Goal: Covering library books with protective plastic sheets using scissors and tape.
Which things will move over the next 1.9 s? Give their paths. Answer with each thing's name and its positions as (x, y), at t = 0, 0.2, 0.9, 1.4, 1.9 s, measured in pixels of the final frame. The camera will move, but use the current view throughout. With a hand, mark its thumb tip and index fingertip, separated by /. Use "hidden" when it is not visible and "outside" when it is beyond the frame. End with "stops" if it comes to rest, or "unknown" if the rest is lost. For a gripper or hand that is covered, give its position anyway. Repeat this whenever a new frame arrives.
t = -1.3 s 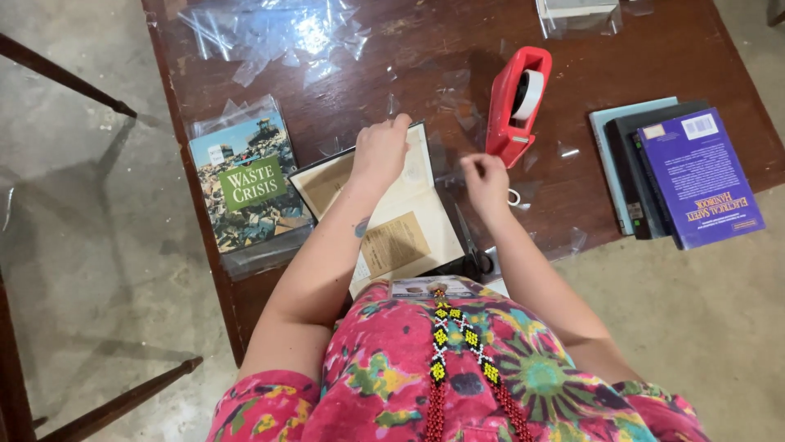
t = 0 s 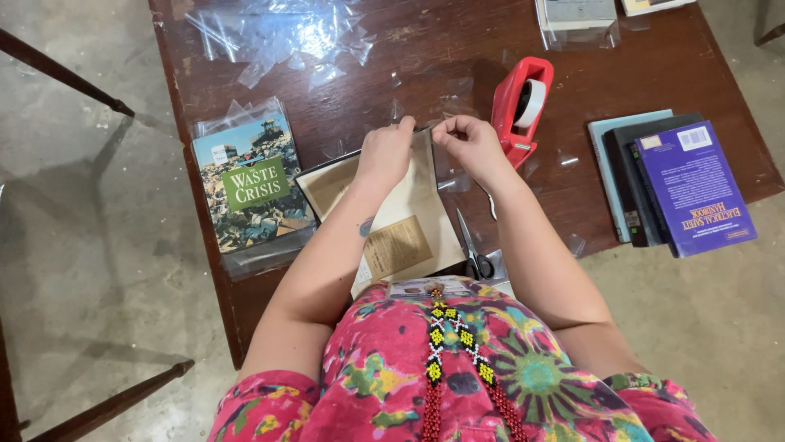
left hand: (404, 145)/(407, 130) (409, 146)/(408, 127) (404, 144)/(407, 130) (409, 144)/(407, 131) (389, 138)/(386, 143)
right hand: (435, 134)/(437, 134) (434, 143)/(436, 141) (417, 150)/(418, 142) (422, 139)/(424, 121) (455, 138)/(450, 132)

